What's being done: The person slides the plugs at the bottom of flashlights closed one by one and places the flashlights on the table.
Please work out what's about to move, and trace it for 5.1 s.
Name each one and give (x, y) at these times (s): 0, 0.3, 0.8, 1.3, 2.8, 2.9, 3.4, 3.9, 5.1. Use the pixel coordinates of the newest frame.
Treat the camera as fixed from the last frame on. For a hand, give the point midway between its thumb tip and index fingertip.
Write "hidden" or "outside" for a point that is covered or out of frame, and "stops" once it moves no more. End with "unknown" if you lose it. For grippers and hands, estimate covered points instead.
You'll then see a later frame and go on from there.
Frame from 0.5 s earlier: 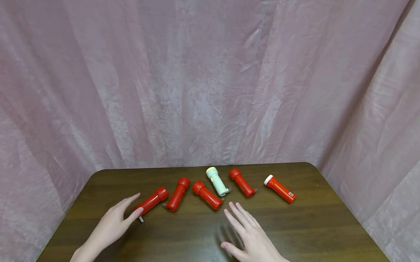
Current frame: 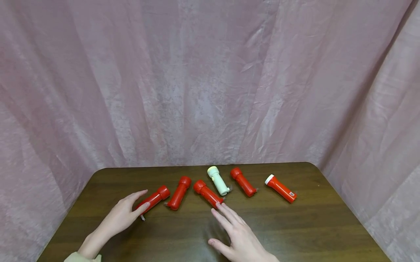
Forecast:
red flashlight: (153, 201) (153, 201) (153, 201) (153, 199) (162, 199) (163, 199) (167, 197) (171, 195) (177, 195)
left hand: (148, 196) (151, 195) (154, 195) (155, 197) (163, 195) (164, 194) (168, 192) (171, 191) (176, 190)
right hand: (208, 223) (202, 222) (193, 222) (187, 220) (179, 211) (179, 211) (177, 210) (177, 211) (182, 212)

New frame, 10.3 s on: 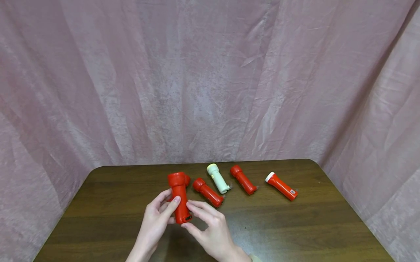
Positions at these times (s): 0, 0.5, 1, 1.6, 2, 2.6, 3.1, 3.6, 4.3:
red flashlight: (179, 198) (180, 200) (171, 207) (161, 214) (156, 220) (150, 225) (149, 227) (148, 228) (145, 229)
left hand: (178, 193) (178, 195) (170, 201) (160, 207) (155, 211) (149, 217) (148, 220) (147, 221) (145, 221)
right hand: (182, 213) (181, 215) (173, 221) (163, 226) (156, 233) (153, 244) (150, 246) (149, 246) (147, 247)

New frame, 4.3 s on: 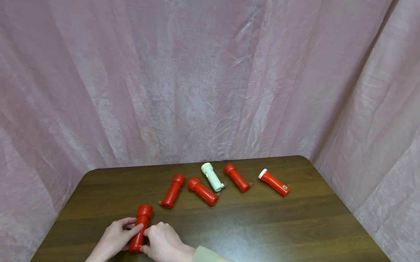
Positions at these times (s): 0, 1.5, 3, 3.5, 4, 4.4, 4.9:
left hand: (140, 221) (139, 211) (163, 192) (170, 188) (174, 185) (174, 187) (175, 190)
right hand: (142, 246) (150, 236) (182, 213) (184, 206) (185, 201) stops

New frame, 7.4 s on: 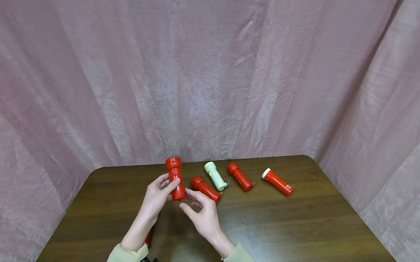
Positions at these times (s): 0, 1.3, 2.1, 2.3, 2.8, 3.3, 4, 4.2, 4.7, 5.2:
red flashlight: (176, 178) (182, 195) (183, 199) (183, 198) (184, 199) (184, 199) (185, 200) stops
left hand: (175, 176) (183, 191) (183, 195) (183, 195) (184, 195) stops
right hand: (180, 196) (186, 211) (188, 216) stops

